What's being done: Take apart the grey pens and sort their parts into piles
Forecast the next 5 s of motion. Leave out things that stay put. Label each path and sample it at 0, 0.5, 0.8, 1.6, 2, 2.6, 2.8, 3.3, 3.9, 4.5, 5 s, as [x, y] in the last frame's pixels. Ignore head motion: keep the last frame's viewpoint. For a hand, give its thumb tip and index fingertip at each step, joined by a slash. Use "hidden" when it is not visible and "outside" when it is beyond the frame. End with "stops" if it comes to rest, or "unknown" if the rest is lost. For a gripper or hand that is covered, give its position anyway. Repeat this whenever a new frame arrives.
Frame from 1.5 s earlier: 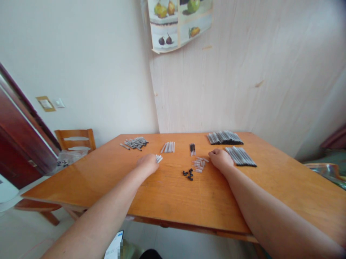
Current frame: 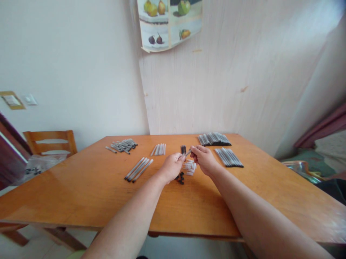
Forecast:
grey pen barrel: [184, 156] [184, 157] [173, 159] [170, 156] stops
clear pen cap: [191, 150] [191, 148] [200, 146] [198, 163] hidden hidden hidden hidden hidden hidden hidden
black pen tip: hidden hidden [168, 171] [173, 168] [180, 165] [179, 161] stops
left hand: [186, 157]/[186, 163] [186, 157]/[187, 164] [176, 155]/[178, 159] [172, 155]/[172, 154] [173, 152]/[172, 151] [172, 150]/[170, 152] [172, 150]/[169, 152] [173, 151]/[170, 152] [175, 152]/[172, 154] stops
right hand: [191, 147]/[193, 154] [196, 143]/[198, 150] [201, 145]/[203, 149] [198, 164]/[200, 166] [180, 166]/[184, 172] [180, 163]/[183, 166] stops

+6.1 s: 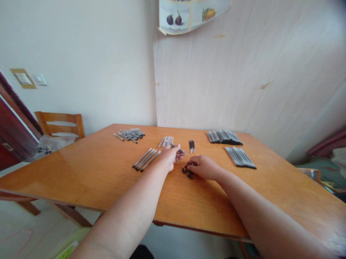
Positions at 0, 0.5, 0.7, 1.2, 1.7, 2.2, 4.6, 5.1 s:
grey pen barrel: [175, 148] [176, 149] [177, 149] [162, 140] [170, 140] [173, 143] hidden [169, 141]
black ink refill: hidden hidden [188, 156] [186, 150] [199, 144] [194, 145] hidden hidden
left hand: [181, 145]/[179, 148] [182, 146]/[180, 149] [183, 147]/[182, 149] [168, 137]/[169, 141] [176, 145]/[177, 146] [178, 148]/[175, 146] unknown
right hand: [190, 168]/[188, 168] [193, 162]/[192, 164] [192, 158]/[193, 160] [201, 158]/[201, 160] [206, 151]/[208, 156] [198, 148]/[201, 149] unknown

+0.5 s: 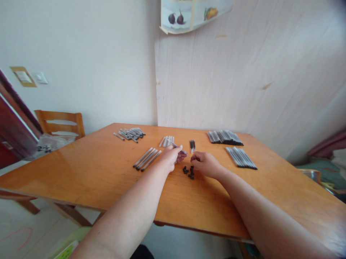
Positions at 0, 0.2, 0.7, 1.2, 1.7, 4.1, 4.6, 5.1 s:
grey pen barrel: [177, 149] [178, 149] [163, 140] [171, 140] [174, 142] hidden [169, 141] [171, 141]
black ink refill: hidden [189, 156] [187, 151] [200, 144] [195, 145] hidden hidden [195, 146]
left hand: [183, 146]/[181, 149] [184, 147]/[183, 149] [169, 137]/[170, 141] [177, 144]/[177, 146] [179, 148]/[176, 146] unknown
right hand: [194, 162]/[192, 164] [193, 158]/[194, 160] [202, 158]/[202, 161] [207, 152]/[209, 156] [198, 148]/[201, 149] unknown

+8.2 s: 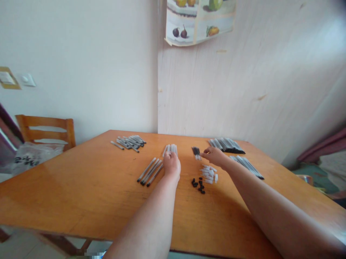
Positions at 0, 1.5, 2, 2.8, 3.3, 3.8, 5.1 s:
grey pen barrel: [156, 174] [166, 170] [195, 167] [195, 166] [198, 165] [191, 169] [189, 157]
clear pen cap: hidden [174, 165] [200, 160] [201, 161] [205, 159] [217, 152] hidden
black pen tip: [148, 185] hidden hidden hidden hidden [184, 181] [197, 169]
left hand: [173, 153]/[176, 155] [172, 166]/[171, 168] [200, 164]/[198, 166] [205, 162]/[199, 170] [204, 166]/[199, 169] [196, 161]/[194, 164] [187, 153]/[186, 151]
right hand: [201, 155]/[204, 155] [211, 158]/[212, 162] [201, 158]/[201, 166] [200, 158]/[202, 165] [204, 155]/[206, 163] [219, 154]/[218, 156] [198, 173]/[202, 179]

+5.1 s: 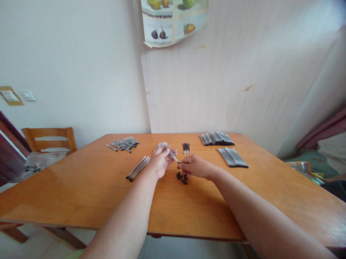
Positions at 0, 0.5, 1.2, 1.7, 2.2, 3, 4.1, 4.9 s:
black pen tip: [178, 163] [179, 159] [180, 159] [180, 159] [180, 159] [180, 160] [183, 173] hidden
right hand: [179, 167]/[183, 172] [181, 161]/[181, 166] [180, 161]/[183, 162] [181, 160]/[183, 165] [180, 162]/[183, 163] [181, 163]/[184, 162] [184, 173]/[183, 173] [182, 161]/[183, 165]

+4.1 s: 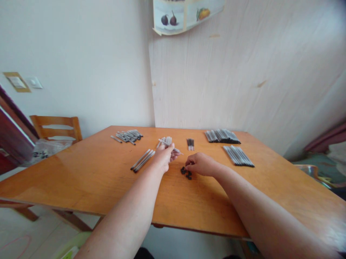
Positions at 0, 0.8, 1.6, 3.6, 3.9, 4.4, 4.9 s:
grey pen barrel: [169, 147] [171, 147] [165, 142] hidden [162, 136] [164, 140] [163, 141]
black ink refill: hidden [182, 155] [195, 141] [194, 145] stops
right hand: [188, 168]/[187, 168] [186, 156]/[188, 160] [203, 149]/[204, 153] [209, 152]/[210, 156] stops

